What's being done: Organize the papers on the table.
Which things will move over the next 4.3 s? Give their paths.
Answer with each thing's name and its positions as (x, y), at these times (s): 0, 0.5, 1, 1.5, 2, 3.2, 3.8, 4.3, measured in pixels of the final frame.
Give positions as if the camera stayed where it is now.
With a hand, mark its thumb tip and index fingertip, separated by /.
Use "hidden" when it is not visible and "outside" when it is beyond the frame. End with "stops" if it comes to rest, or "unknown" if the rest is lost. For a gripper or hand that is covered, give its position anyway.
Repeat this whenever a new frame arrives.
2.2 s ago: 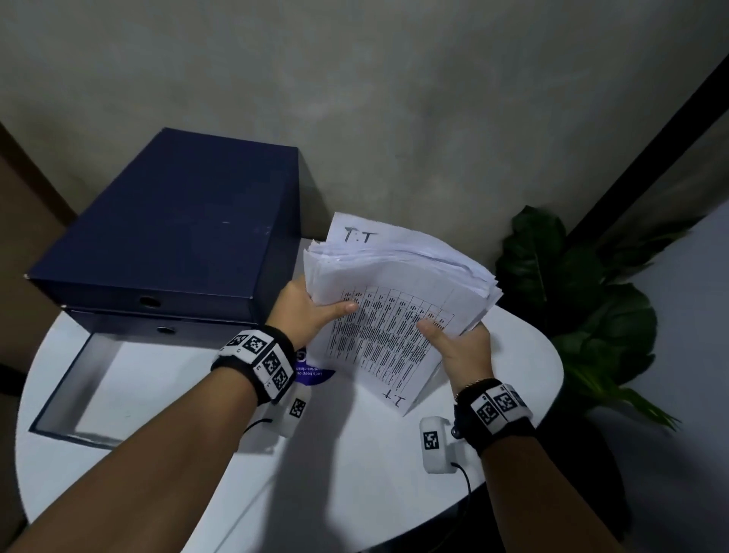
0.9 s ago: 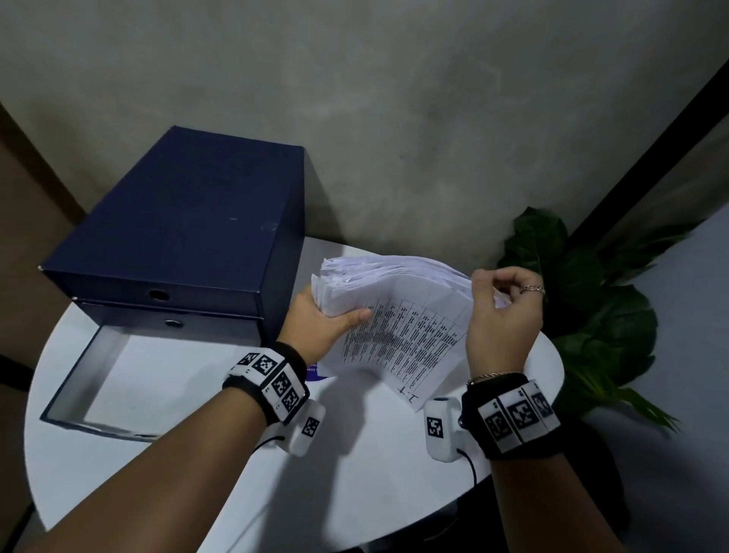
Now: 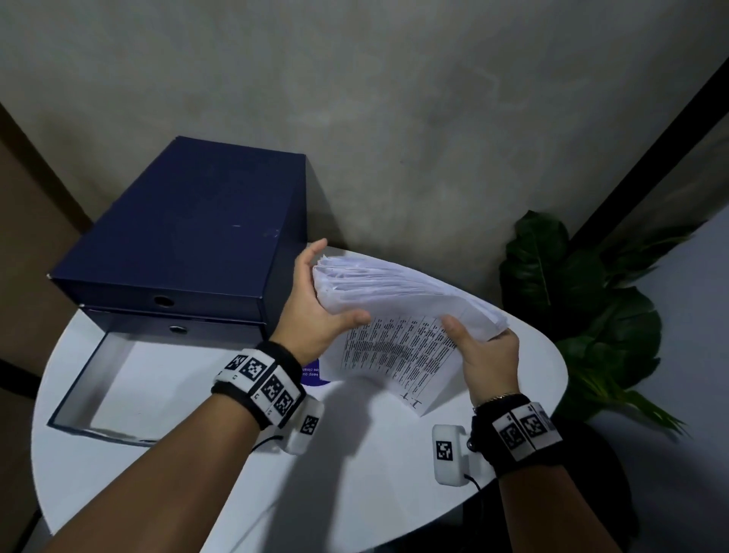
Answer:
stack of printed white papers: (401, 326) (401, 333) (401, 332) (399, 336) (403, 336) (412, 386) (407, 338) (408, 335)
left hand: (371, 306)/(332, 249) (367, 320)/(346, 282) (363, 313)/(342, 281) (359, 315)/(353, 293) (413, 297)/(398, 273) (352, 367)/(339, 371) (354, 341)/(333, 319) (342, 307)/(332, 297)
right hand: (442, 319)/(455, 308) (440, 327)/(480, 290) (448, 309)/(496, 285) (435, 319)/(471, 298) (420, 297)/(442, 287) (473, 378)/(480, 369) (470, 351)/(488, 332) (497, 330)/(502, 321)

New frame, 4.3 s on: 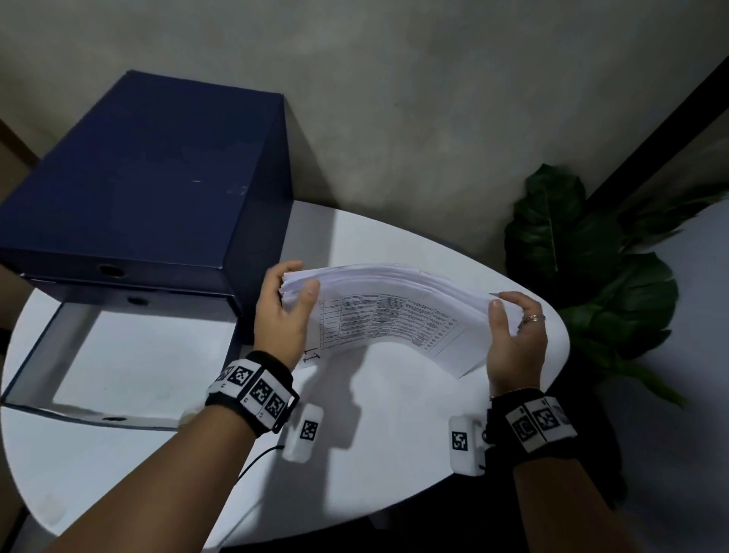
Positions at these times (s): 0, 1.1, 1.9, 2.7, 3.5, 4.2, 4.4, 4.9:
stack of printed white papers: (393, 310) (394, 307) (384, 296) (383, 306) (380, 305) (390, 307) (394, 319) (431, 261)
left hand: (317, 279)/(306, 267) (339, 293)/(310, 249) (305, 332)/(310, 310) (296, 279)/(304, 278) (300, 270)/(307, 269) (349, 295)/(338, 259) (393, 296)/(385, 275) (356, 264)/(351, 244)
right hand: (495, 305)/(502, 294) (454, 331)/(513, 285) (446, 320)/(460, 315) (478, 317)/(482, 311) (463, 321)/(469, 324) (446, 325)/(469, 297) (462, 317)/(470, 310) (455, 293)/(471, 270)

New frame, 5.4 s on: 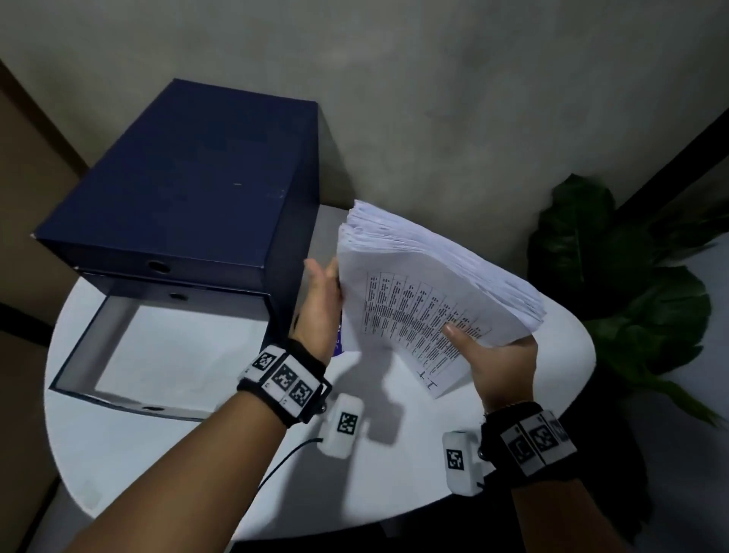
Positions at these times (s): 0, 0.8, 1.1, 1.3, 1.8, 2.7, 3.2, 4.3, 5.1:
stack of printed white papers: (421, 296) (434, 295) (431, 298) (420, 278) (413, 310) (409, 323) (417, 307) stops
left hand: (305, 252)/(344, 241) (371, 218)/(350, 184) (394, 263)/(371, 222) (370, 256)/(351, 238) (383, 308)/(345, 256) (329, 216)/(337, 272) (358, 228)/(332, 214) (384, 321)/(361, 287) (357, 262)/(349, 240)
right hand: (448, 330)/(471, 304) (471, 305)/(486, 297) (478, 290)/(493, 276) (468, 296)/(485, 274) (451, 313)/(489, 282) (456, 295)/(521, 266) (461, 299)/(473, 282) (450, 317)/(470, 299) (498, 288)/(514, 274)

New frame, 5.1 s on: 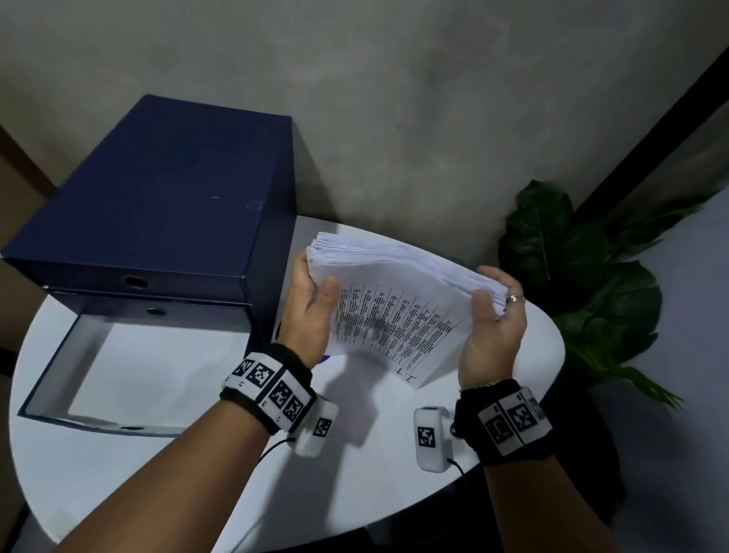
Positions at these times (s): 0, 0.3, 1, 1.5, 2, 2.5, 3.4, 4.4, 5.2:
stack of printed white papers: (399, 306) (399, 303) (385, 294) (388, 379) (392, 326) (389, 317) (404, 327) (388, 302) (383, 301)
left hand: (336, 267)/(328, 248) (314, 250)/(335, 244) (355, 248)/(340, 244) (329, 345)/(299, 341) (322, 316)/(317, 308) (323, 298)/(304, 285) (398, 304)/(398, 291) (355, 297)/(324, 270) (319, 235)/(313, 216)
right hand: (469, 286)/(482, 273) (460, 291)/(495, 272) (453, 276)/(553, 261) (443, 376)/(446, 372) (463, 326)/(465, 320) (457, 332)/(477, 313) (458, 330)/(501, 308) (407, 324)/(436, 297) (422, 307)/(481, 271)

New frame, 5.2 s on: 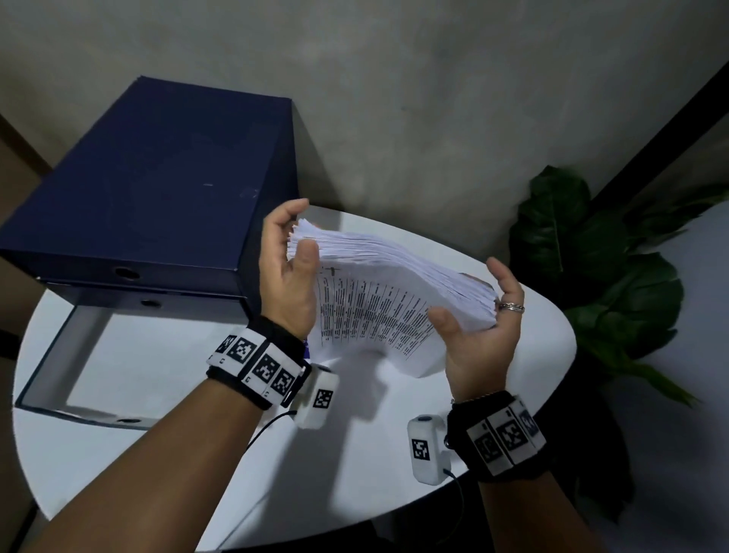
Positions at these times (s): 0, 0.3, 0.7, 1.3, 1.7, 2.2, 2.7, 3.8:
stack of printed white papers: (382, 296) (385, 294) (389, 305) (369, 395) (369, 400) (377, 357) (368, 357) (374, 354)
left hand: (311, 226)/(307, 205) (337, 275)/(316, 252) (325, 260)/(322, 260) (319, 361)/(315, 360) (323, 367)/(320, 368) (328, 369)/(320, 379) (312, 378)/(303, 372) (313, 364)/(304, 365)
right hand: (423, 303)/(488, 265) (421, 315)/(437, 296) (431, 299)/(445, 286) (416, 377)/(417, 374) (415, 378)/(418, 372) (414, 374)/(425, 381) (420, 369)/(426, 368) (447, 341)/(454, 320)

